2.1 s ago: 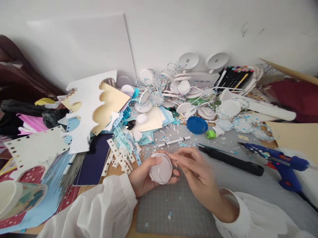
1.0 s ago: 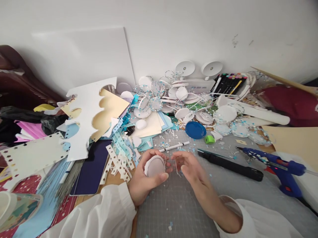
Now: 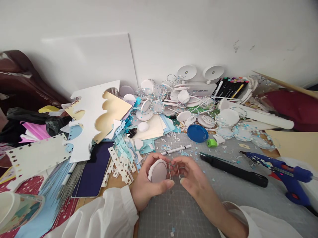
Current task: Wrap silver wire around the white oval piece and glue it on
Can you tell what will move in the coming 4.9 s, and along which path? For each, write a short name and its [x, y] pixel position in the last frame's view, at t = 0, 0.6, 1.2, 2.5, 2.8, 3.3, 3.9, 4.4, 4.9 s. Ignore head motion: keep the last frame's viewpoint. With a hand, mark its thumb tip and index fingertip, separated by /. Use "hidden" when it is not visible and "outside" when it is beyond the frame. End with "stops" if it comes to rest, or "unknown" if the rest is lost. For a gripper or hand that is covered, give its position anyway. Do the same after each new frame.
white oval piece: [158, 172] [158, 172] [156, 169] [159, 181] [159, 184] [160, 184] [162, 181] [162, 184] [165, 191]
thin silver wire: [174, 171] [176, 172] [172, 174] [158, 189] [157, 184] [157, 185] [166, 183] [166, 185] [171, 193]
left hand: [174, 183]/[166, 162] [174, 183]/[167, 162] [165, 171]/[162, 157] [155, 154]/[173, 171] [160, 161]/[174, 176] [160, 160]/[176, 177] [155, 156]/[172, 171] [158, 156]/[177, 177] [161, 163]/[184, 195]
right hand: [177, 175]/[173, 163] [184, 172]/[174, 164] [171, 188]/[176, 161] [178, 179]/[174, 185] [177, 188]/[171, 193] [175, 188]/[177, 194] [174, 180]/[182, 188] [181, 177]/[179, 186] [177, 178]/[172, 176]

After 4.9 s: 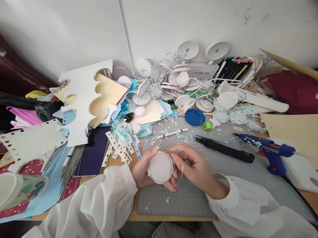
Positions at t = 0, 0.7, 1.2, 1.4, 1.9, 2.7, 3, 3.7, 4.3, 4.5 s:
white oval piece: [160, 167] [159, 162] [161, 170] [162, 170] [158, 160] [152, 156] [153, 155] [154, 152] [157, 158] [159, 162]
thin silver wire: [166, 169] [162, 163] [163, 170] [165, 168] [162, 161] [168, 155] [169, 154] [164, 154] [161, 158] [161, 162]
left hand: [157, 144]/[178, 170] [157, 145]/[174, 154] [161, 146]/[178, 170] [161, 145]/[177, 180] [162, 154]/[170, 151] [176, 187]/[164, 142] [174, 186]/[164, 140] [161, 150]/[165, 142] [162, 144]/[167, 145] [163, 145]/[172, 150]
right hand: [172, 156]/[167, 155] [176, 156]/[172, 146] [177, 160]/[169, 155] [176, 160]/[168, 160] [174, 160]/[172, 144] [182, 149]/[170, 139] [174, 156]/[166, 144] [172, 167]/[166, 143] [171, 168]/[164, 147] [171, 171]/[166, 154]

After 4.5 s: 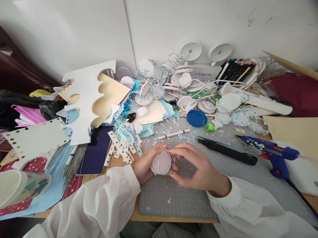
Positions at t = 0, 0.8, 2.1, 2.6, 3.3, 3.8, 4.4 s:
white oval piece: [161, 162] [163, 168] [166, 162] [166, 163] [159, 154] stops
thin silver wire: [163, 163] [165, 169] [169, 165] [169, 164] [163, 154] [162, 153] [160, 154]
left hand: [166, 145]/[174, 150] [168, 149]/[178, 162] [167, 154]/[177, 151] [168, 157]/[177, 150] [158, 149]/[166, 139] [154, 134]/[167, 136] [150, 136]/[165, 140]
right hand: [173, 172]/[168, 154] [169, 174]/[171, 161] [178, 158]/[175, 159] [179, 156]/[176, 157] [176, 152]/[181, 159] [173, 157]/[177, 163] [176, 155]/[175, 167]

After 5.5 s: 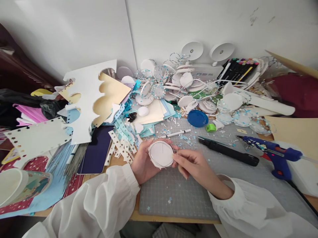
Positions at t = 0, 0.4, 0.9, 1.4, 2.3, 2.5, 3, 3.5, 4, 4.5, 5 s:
white oval piece: [161, 154] [160, 153] [162, 152] [167, 162] [164, 157] [165, 158] [164, 159] [165, 159] [165, 163] stops
thin silver wire: [162, 155] [162, 155] [171, 150] [174, 161] [172, 155] [172, 155] [170, 157] [169, 159] [171, 162] stops
left hand: [155, 137]/[172, 144] [156, 139]/[166, 138] [167, 158]/[168, 138] [171, 165]/[177, 148] [172, 162]/[174, 143] [171, 161]/[175, 144] [171, 161]/[175, 144] [166, 156]/[176, 145] [165, 156]/[178, 151] [172, 164]/[179, 151] [172, 165]/[177, 151]
right hand: [172, 154]/[174, 168] [176, 156]/[177, 167] [184, 144]/[180, 146] [180, 150]/[172, 146] [188, 149]/[183, 141] [186, 154]/[181, 148] [178, 165]/[173, 164] [170, 168]/[171, 171] [177, 168]/[171, 169] [174, 173]/[173, 169] [178, 171]/[173, 171]

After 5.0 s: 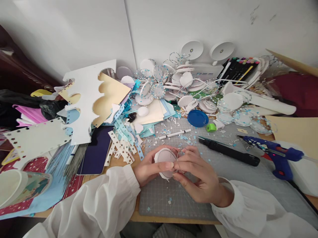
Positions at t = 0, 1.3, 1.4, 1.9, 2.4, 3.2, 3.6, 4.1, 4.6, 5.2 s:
white oval piece: [165, 163] [164, 162] [164, 162] [164, 162] [162, 157] [162, 155] [164, 161] [171, 158] stops
thin silver wire: [173, 162] [171, 162] [171, 162] [171, 163] [171, 155] [169, 154] [170, 163] [172, 159] [168, 156] [169, 157]
left hand: [172, 166]/[177, 151] [168, 163]/[177, 151] [168, 161]/[177, 150] [170, 161]/[177, 152] [167, 157]/[174, 144] [159, 144]/[173, 142] [157, 145]/[174, 146] [168, 154]/[168, 151] [164, 152]/[168, 150] [165, 153]/[167, 153]
right hand: [178, 171]/[173, 172] [178, 172]/[172, 171] [176, 178]/[171, 176] [175, 183]/[172, 182] [184, 166]/[174, 166] [187, 168]/[179, 166] [177, 156]/[177, 153] [180, 151]/[179, 154] [176, 153]/[175, 151] [175, 152]/[172, 152]

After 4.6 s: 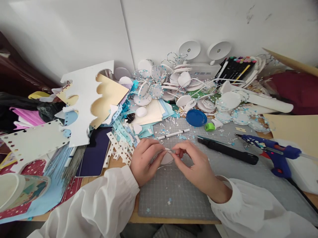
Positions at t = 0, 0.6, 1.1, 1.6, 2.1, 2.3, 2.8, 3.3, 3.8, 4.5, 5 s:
white oval piece: [166, 158] [168, 159] [169, 162] [170, 170] [169, 169] [168, 163] [169, 155] [169, 157] [188, 198] [171, 197] [170, 169]
thin silver wire: [167, 157] [168, 157] [169, 160] [170, 165] [169, 167] [170, 163] [170, 155] [172, 156] [189, 196] [173, 193] [171, 167]
left hand: [163, 153]/[166, 150] [163, 154]/[166, 153] [165, 157]/[168, 158] [166, 159]/[167, 163] [166, 156]/[167, 160] [162, 151]/[168, 149] [175, 173]/[167, 137] [173, 170]/[172, 144] [197, 211]/[193, 177] [178, 211]/[173, 181] [170, 180]/[169, 156]
right hand: [175, 154]/[173, 151] [174, 152]/[170, 152] [174, 155]/[170, 156] [173, 158]/[173, 164] [172, 156]/[175, 164] [175, 151]/[176, 154] [178, 145]/[179, 145] [184, 144]/[180, 144] [200, 206]/[192, 210] [225, 229]/[216, 217] [219, 151]/[215, 141]

